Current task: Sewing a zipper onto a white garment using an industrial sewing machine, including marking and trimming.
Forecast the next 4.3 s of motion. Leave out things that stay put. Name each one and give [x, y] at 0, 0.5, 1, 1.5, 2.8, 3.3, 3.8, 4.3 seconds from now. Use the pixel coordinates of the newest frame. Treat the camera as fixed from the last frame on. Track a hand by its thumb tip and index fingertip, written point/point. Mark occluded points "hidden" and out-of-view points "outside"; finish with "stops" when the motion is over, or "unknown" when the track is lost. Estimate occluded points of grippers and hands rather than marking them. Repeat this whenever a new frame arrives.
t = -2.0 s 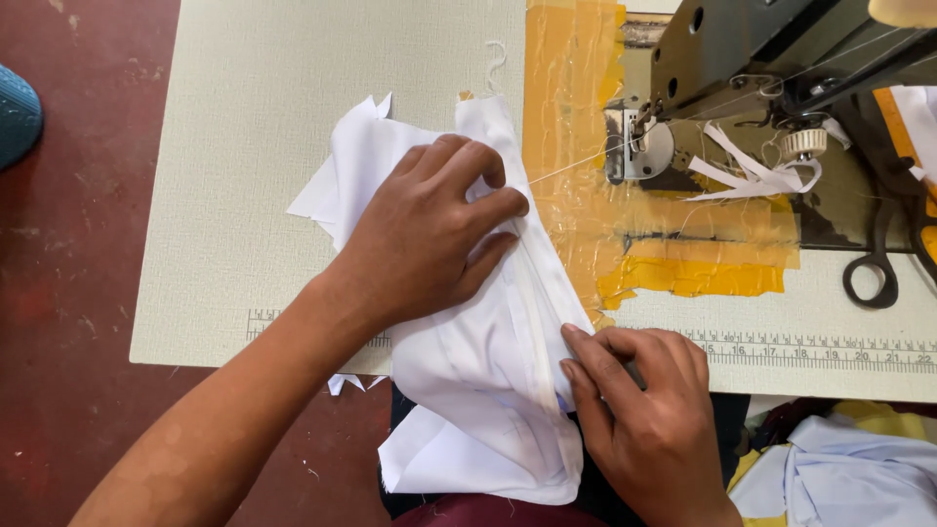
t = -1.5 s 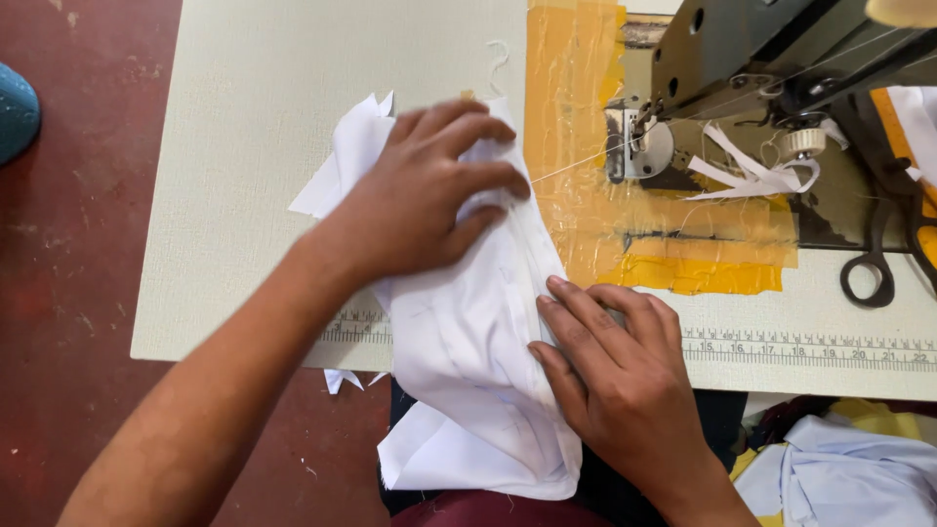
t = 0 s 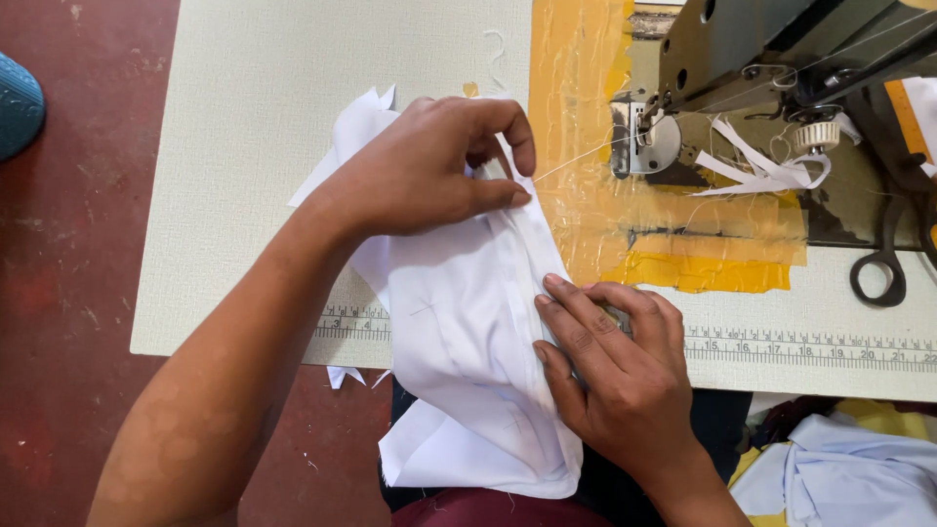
white garment with zipper: [461, 293] [458, 293] [458, 293] [474, 285] [458, 287] [456, 310] [436, 335] [453, 325]
left hand: [522, 203]/[522, 176] [507, 199]/[531, 166] [514, 196]/[529, 151] [430, 227]/[395, 254] [514, 245]/[521, 228] [504, 231]/[536, 217] [478, 287]/[475, 287] [514, 249]/[521, 251]
right hand: [540, 336]/[541, 299] [539, 340]/[540, 300] [522, 313]/[523, 262] [526, 314]/[527, 265] [588, 292]/[536, 263] [554, 291]/[563, 254] [547, 367]/[554, 370] [571, 445]/[570, 441]

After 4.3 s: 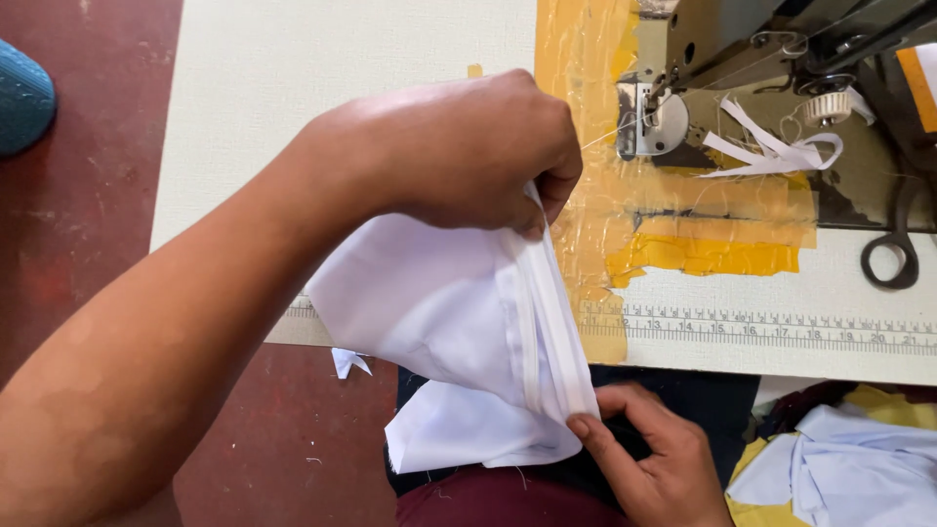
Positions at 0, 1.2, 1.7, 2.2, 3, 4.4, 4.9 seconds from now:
white garment with zipper: [461, 300] [498, 293] [495, 291] [510, 236] [523, 187] stops
left hand: [523, 221]/[530, 223] [562, 205]/[573, 210] [593, 208]/[610, 170] [588, 268]/[589, 212] [610, 167]/[608, 150] [616, 171]/[629, 113] [608, 145]/[625, 124]
right hand: [579, 421]/[578, 418] [632, 416]/[657, 391] [625, 303]/[590, 274] [626, 280]/[602, 241] [625, 222]/[629, 177] [635, 217]/[625, 175] [638, 216]/[626, 167]

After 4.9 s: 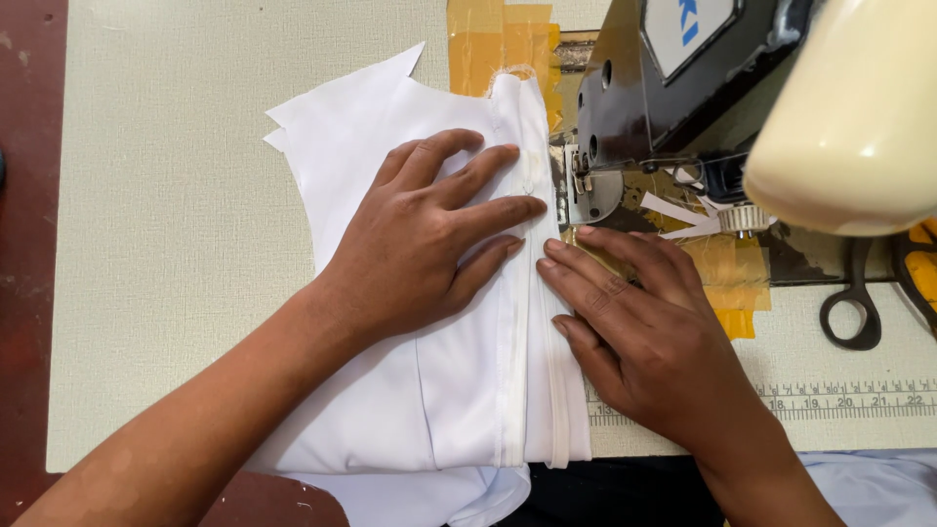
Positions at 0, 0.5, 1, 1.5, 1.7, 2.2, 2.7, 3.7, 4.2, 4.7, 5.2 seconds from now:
white garment with zipper: [432, 285] [432, 288] [432, 288] [455, 282] [447, 289] [447, 297] [440, 307] [458, 289] [448, 283] stops
left hand: [519, 238]/[537, 211] [526, 225]/[540, 205] [525, 217]/[541, 202] [549, 177]/[577, 148] [546, 176]/[573, 145] [569, 185]/[572, 123] [553, 176]/[551, 186] [555, 110]/[554, 79] [541, 259]/[533, 226] [536, 259]/[555, 211] [541, 257]/[558, 214]
right hand: [560, 314]/[540, 263] [562, 312]/[530, 279] [563, 312]/[532, 278] [585, 271]/[557, 233] [584, 275]/[549, 235] [577, 278]/[542, 244] [577, 279]/[541, 241] [580, 283]/[548, 244] [583, 277]/[567, 243] [586, 274]/[561, 236] [593, 274]/[562, 236]

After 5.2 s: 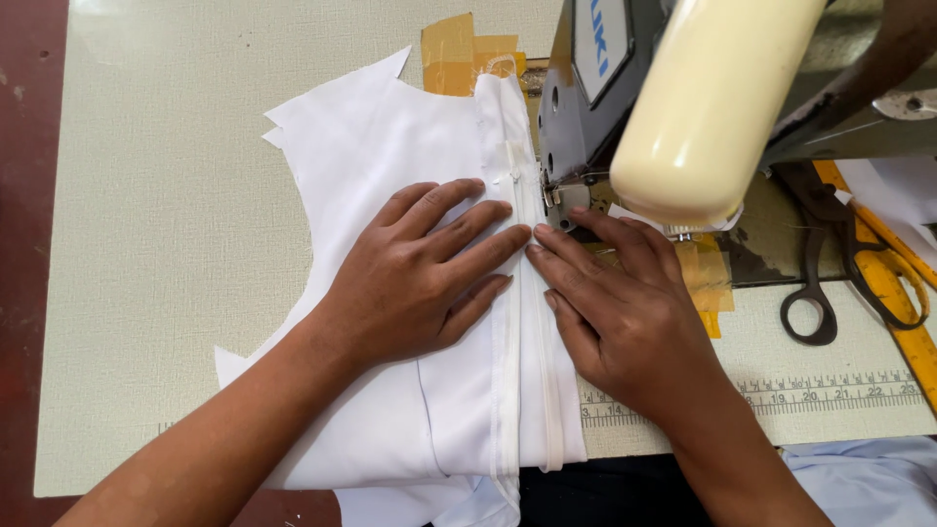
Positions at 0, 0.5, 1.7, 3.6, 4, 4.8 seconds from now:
white garment with zipper: [425, 293] [436, 290] [435, 273] [426, 294] [419, 322] [397, 334]
left hand: [509, 271]/[523, 230] [521, 263]/[543, 227] [526, 248]/[549, 214] [537, 330]/[527, 294] [542, 364]/[512, 405] [574, 378]/[555, 402]
right hand: [561, 285]/[529, 250] [568, 284]/[545, 241] [573, 271]/[548, 225] unknown

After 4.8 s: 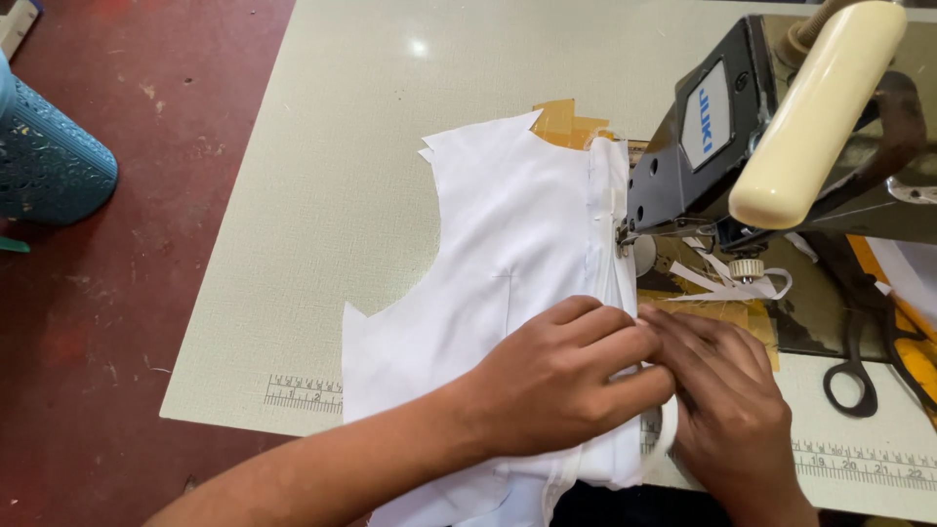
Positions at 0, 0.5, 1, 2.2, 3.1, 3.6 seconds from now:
white garment with zipper: [505, 322] [518, 308] [519, 294] [505, 291] [515, 276] [518, 271]
left hand: [660, 361]/[637, 385] [605, 434]/[618, 357] [601, 429]/[616, 366] [600, 458]/[612, 390] [597, 472]/[618, 400] [599, 467]/[614, 392]
right hand: [664, 359]/[644, 327] [653, 359]/[641, 342] [638, 364]/[624, 344] [640, 378]/[623, 348] [649, 398]/[613, 362] [661, 394]/[648, 357]

